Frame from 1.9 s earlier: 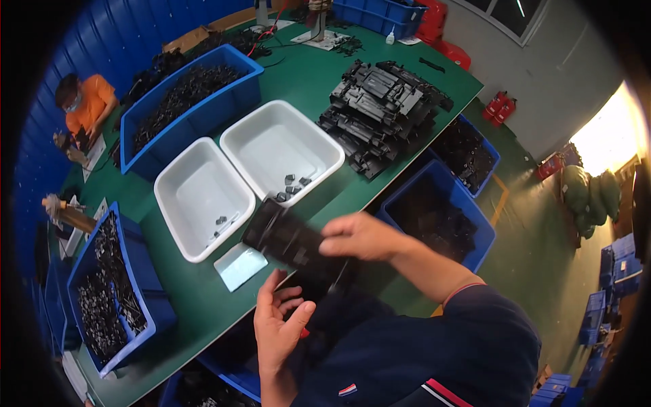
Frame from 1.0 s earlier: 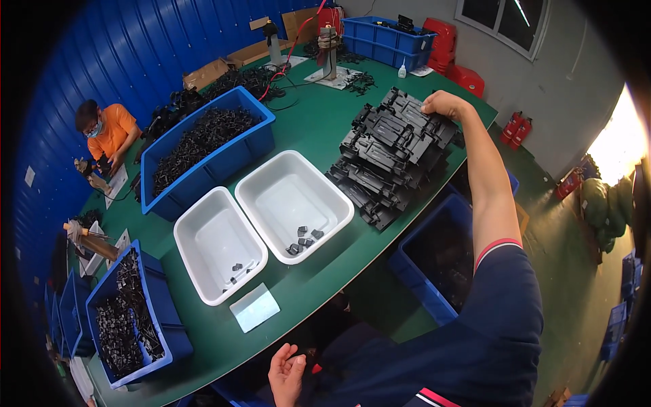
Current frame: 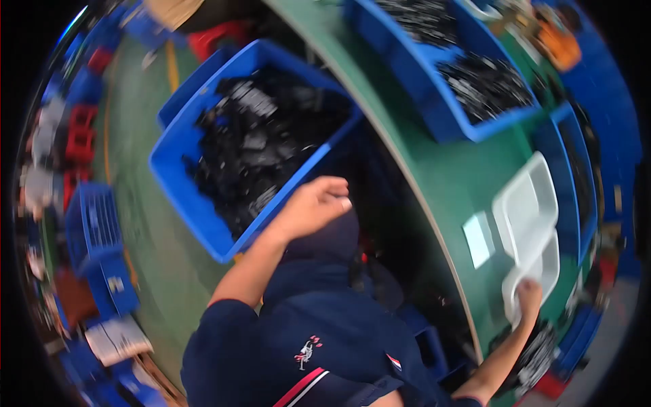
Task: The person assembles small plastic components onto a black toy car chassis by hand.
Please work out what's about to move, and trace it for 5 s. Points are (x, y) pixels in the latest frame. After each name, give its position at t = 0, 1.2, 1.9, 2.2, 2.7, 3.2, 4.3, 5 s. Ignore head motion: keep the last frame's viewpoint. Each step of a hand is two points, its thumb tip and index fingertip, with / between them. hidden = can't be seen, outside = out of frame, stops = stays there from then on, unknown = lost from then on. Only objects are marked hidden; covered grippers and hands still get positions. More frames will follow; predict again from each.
black toy car chassis: hidden hidden (267, 156) (355, 187) (396, 226) (408, 248) (411, 220) (415, 214)
small black plastic piece: hidden hidden hidden hidden (446, 258) (475, 264) hidden (488, 262)
left hand: (346, 204)/(344, 185) (231, 185)/(220, 190) (265, 171)/(272, 155) (351, 178)/(386, 193) (381, 218)/(424, 230) (399, 240)/(420, 258) (370, 236)/(408, 218) (413, 210)/(420, 200)
right hand: (520, 287)/(520, 284) (555, 311)/(558, 307) (547, 300)/(553, 290) (454, 272)/(461, 260) (448, 264)/(451, 256) (478, 269)/(481, 262) (460, 252)/(462, 244) (491, 265)/(494, 259)

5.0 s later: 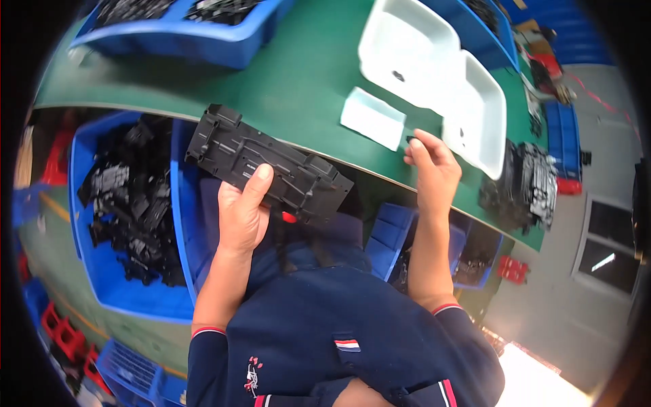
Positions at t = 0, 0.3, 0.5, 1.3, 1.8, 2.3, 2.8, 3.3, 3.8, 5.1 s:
black toy car chassis: (270, 166) (326, 159) (336, 162) (336, 159) (330, 159) (299, 158) (305, 160) (302, 157) (302, 155) (295, 160)
small black plastic piece: (410, 139) (408, 135) (399, 130) (396, 127) (406, 144) (377, 185) (377, 194) (375, 193) (373, 192) (365, 192)
left hand: (261, 166)/(266, 145) (322, 156)/(329, 131) (335, 155)/(340, 131) (338, 151)/(341, 131) (335, 153)/(338, 134) (301, 152)/(311, 137) (316, 160)/(325, 144) (319, 167)/(328, 149) (325, 178)/(330, 150) (323, 184)/(330, 171)
right hand: (416, 141)/(416, 132) (414, 136)/(415, 129) (406, 131)/(405, 125) (403, 129)/(404, 123) (414, 151)/(417, 143) (382, 195)/(385, 190) (380, 203)/(384, 198) (382, 204)/(382, 198) (382, 204)/(381, 197) (378, 200)/(372, 197)

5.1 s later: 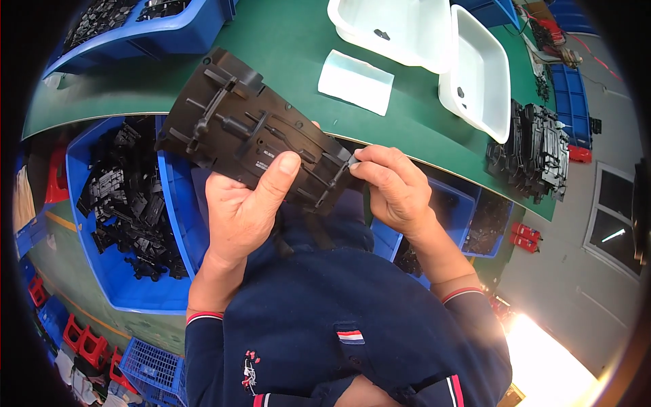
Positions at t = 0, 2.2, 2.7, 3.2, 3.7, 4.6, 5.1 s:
black toy car chassis: (259, 134) (280, 155) (308, 136) (326, 121) (326, 121) (327, 121) (262, 109)
small black plastic piece: hidden (456, 89) (449, 106) (394, 90) (392, 89) (385, 92) (395, 113)
left hand: (293, 156)/(302, 141) (285, 166)/(282, 136) (317, 137)/(318, 114) (334, 120)/(332, 94) (334, 120)/(335, 96) (334, 116)/(337, 105) (269, 102)/(267, 89)
right hand: (369, 168)/(359, 166) (460, 95)/(462, 90) (451, 111)/(449, 99) (403, 98)/(401, 90) (403, 99)/(400, 90) (396, 99)/(394, 93) (406, 116)/(401, 104)

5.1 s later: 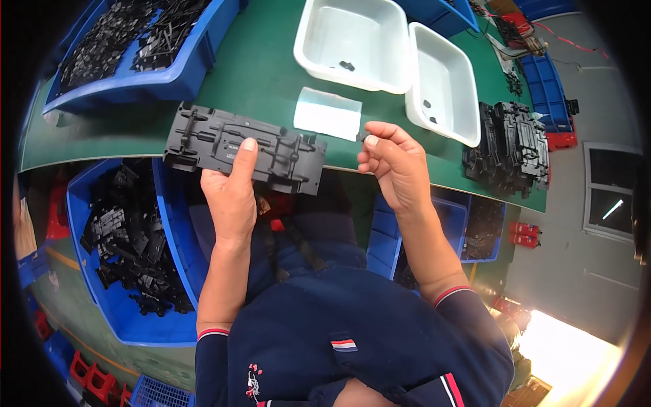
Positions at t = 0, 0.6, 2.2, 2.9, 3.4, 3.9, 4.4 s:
black toy car chassis: (245, 149) (218, 158) (224, 157) (233, 153) stops
small black plastic piece: (363, 137) (301, 186) (300, 182) (299, 182) (309, 184) (303, 181) (302, 181)
left hand: (250, 142)/(248, 130) (233, 151)/(233, 150) (254, 157)/(253, 154) (261, 156)/(261, 152) (253, 150)/(253, 148) stops
right hand: (373, 138)/(368, 128) (307, 189)/(308, 177) (303, 186)/(308, 178) (301, 186)/(307, 179) (313, 179)/(314, 186) (306, 182)/(307, 190) (305, 183)/(306, 190)

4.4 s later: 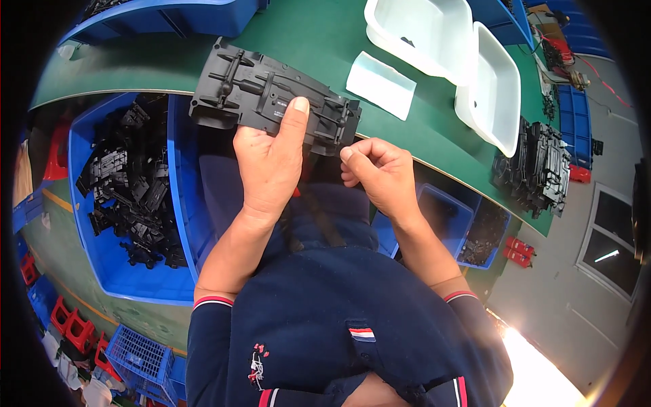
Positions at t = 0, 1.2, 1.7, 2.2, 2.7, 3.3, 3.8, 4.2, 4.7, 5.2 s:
black toy car chassis: (277, 100) (287, 101) (328, 111) (339, 116) (341, 118) (340, 120) (309, 154) (292, 158) (294, 159) (298, 160)
small black plastic piece: hidden hidden (406, 44) (431, 80) (409, 95) (435, 98) (377, 121) (320, 139) (319, 141) (325, 142)
left hand: (301, 100)/(303, 102) (302, 98)/(301, 91) (335, 109)/(335, 84) (347, 111)/(351, 89) (351, 112)/(353, 91) (351, 118)/(354, 100) (332, 166)/(331, 169) (321, 171)/(324, 159) (321, 175)/(325, 160) (325, 175)/(329, 159)
right hand: (346, 151)/(345, 159) (398, 120)/(396, 131) (418, 50)/(415, 41) (435, 86)/(437, 83) (414, 102)/(418, 96) (441, 101)/(439, 99) (390, 120)/(384, 114) (332, 137)/(331, 130) (331, 140)/(331, 133) (336, 141)/(335, 134)

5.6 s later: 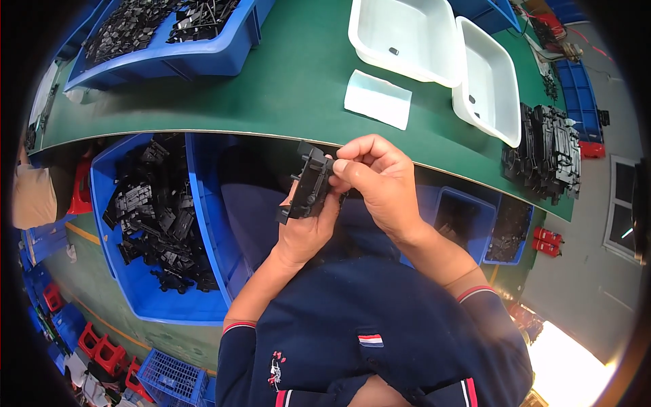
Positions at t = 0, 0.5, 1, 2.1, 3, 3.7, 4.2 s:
black toy car chassis: (310, 183) (310, 187) (308, 183) (310, 182) (321, 175) (337, 162) (333, 163)
small black plastic piece: hidden hidden hidden (391, 50) (422, 93) (404, 103) (420, 99)
left hand: (335, 192)/(332, 167) (336, 194)/(332, 169) (340, 196)/(339, 181) (324, 189)/(326, 184) (338, 182)/(341, 179) (355, 172)/(353, 148) (351, 171)/(350, 149)
right hand: (342, 160)/(342, 155) (338, 166)/(339, 160) (337, 165)/(339, 159) (397, 51)/(395, 49) (431, 95)/(427, 89) (411, 103)/(408, 99) (428, 105)/(427, 96)

